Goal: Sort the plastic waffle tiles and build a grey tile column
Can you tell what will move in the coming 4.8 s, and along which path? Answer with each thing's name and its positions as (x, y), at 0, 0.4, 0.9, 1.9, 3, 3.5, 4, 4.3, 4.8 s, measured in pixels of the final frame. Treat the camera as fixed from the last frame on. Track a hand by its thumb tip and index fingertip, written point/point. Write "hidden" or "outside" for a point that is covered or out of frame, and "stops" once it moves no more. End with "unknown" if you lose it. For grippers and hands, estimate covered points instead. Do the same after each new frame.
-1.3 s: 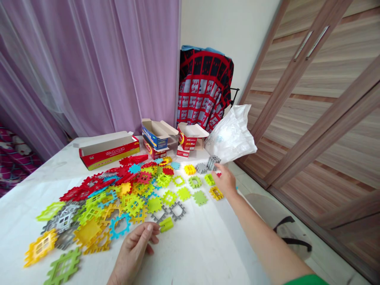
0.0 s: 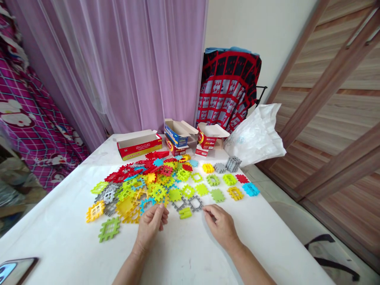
grey frame waffle tile: (195, 203) (194, 205) (200, 214) (203, 211) (209, 200) (239, 158) (238, 157) stops
right hand: (207, 212)/(202, 210) (199, 214)/(196, 210) (208, 205)/(203, 208) (204, 219)/(205, 208) (213, 209)/(216, 200) (237, 160)/(243, 156) (235, 160)/(242, 156) stops

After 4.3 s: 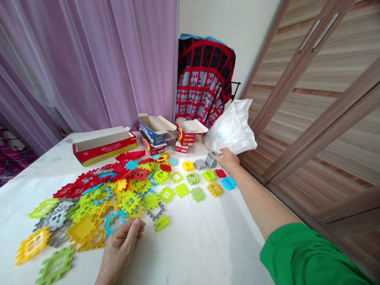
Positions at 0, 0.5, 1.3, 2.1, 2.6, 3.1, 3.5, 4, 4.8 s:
grey frame waffle tile: (156, 211) (156, 211) (156, 211) (155, 215) (161, 197) (140, 224) (141, 223) (148, 224) (148, 219)
left hand: (142, 221)/(143, 230) (143, 221)/(144, 229) (131, 216)/(137, 224) (125, 215)/(133, 222) (129, 215)/(137, 223) (131, 217)/(138, 218) (133, 216)/(134, 218) (144, 223)/(146, 220) (140, 219)/(137, 222)
right hand: (214, 156)/(219, 151) (214, 156)/(218, 151) (191, 198)/(187, 197) (157, 215)/(161, 209) (167, 200)/(169, 200) (156, 220)/(147, 225) (152, 219)/(153, 208) (157, 214)/(150, 209) (152, 223)/(154, 205)

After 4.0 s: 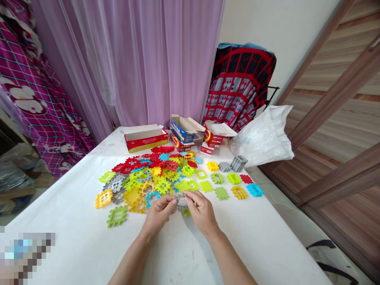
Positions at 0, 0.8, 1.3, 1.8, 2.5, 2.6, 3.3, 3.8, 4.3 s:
grey frame waffle tile: (181, 202) (181, 198) (194, 184) (246, 156) stops
left hand: (179, 200)/(177, 200) (176, 196)/(171, 199) (170, 192)/(172, 197) (174, 194)/(175, 199) stops
right hand: (188, 197)/(182, 192) (182, 203)/(185, 190) (197, 194)/(202, 186) (246, 160)/(252, 161) (242, 158)/(247, 158) stops

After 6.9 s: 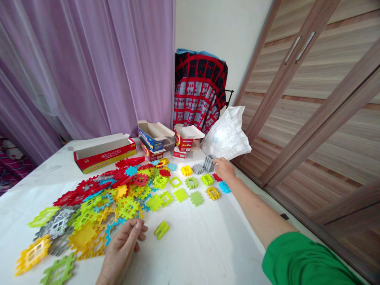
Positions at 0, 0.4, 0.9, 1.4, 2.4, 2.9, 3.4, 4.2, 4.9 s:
left hand: (143, 223)/(145, 225) (144, 223)/(145, 225) (143, 223)/(144, 225) (143, 222)/(144, 227) (122, 239)/(124, 223) (130, 223)/(130, 217) (131, 224)/(129, 209) (134, 227)/(135, 216) (131, 226)/(136, 220)
right hand: (218, 166)/(213, 164) (218, 166)/(213, 164) (219, 168)/(214, 167) (183, 223)/(177, 221) (173, 224)/(166, 220) (172, 232)/(163, 232) (172, 233)/(162, 232) (182, 205)/(176, 200) (180, 183)/(180, 184)

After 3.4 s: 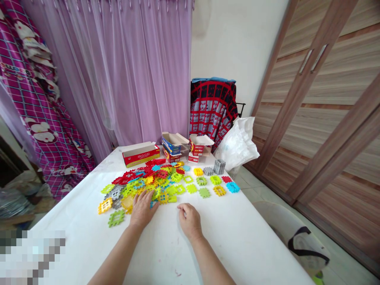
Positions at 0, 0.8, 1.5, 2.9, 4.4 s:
lime green frame waffle tile: (188, 179) (188, 179) (187, 176) (187, 204) (190, 204)
left hand: (156, 201)/(155, 192) (158, 203)/(159, 197) stops
right hand: (183, 211)/(177, 210) (192, 193)/(187, 189) (192, 178)/(192, 180) (189, 211)/(187, 201) (190, 212)/(191, 201)

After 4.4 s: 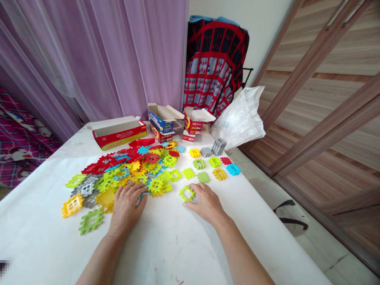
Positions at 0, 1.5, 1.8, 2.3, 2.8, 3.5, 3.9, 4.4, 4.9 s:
lime green frame waffle tile: (188, 193) (185, 163) stops
lime green frame waffle tile: (174, 175) (174, 175) (174, 175) (174, 175) (173, 178) (172, 183) (178, 182) (179, 187) (180, 189)
right hand: (188, 202)/(188, 189) (186, 165)/(188, 164) (189, 178)/(187, 180) (185, 177)/(185, 172) (173, 184)/(174, 181) (171, 191)/(171, 183) (177, 181)/(181, 186) (186, 178)/(187, 180) (187, 193)/(179, 186)

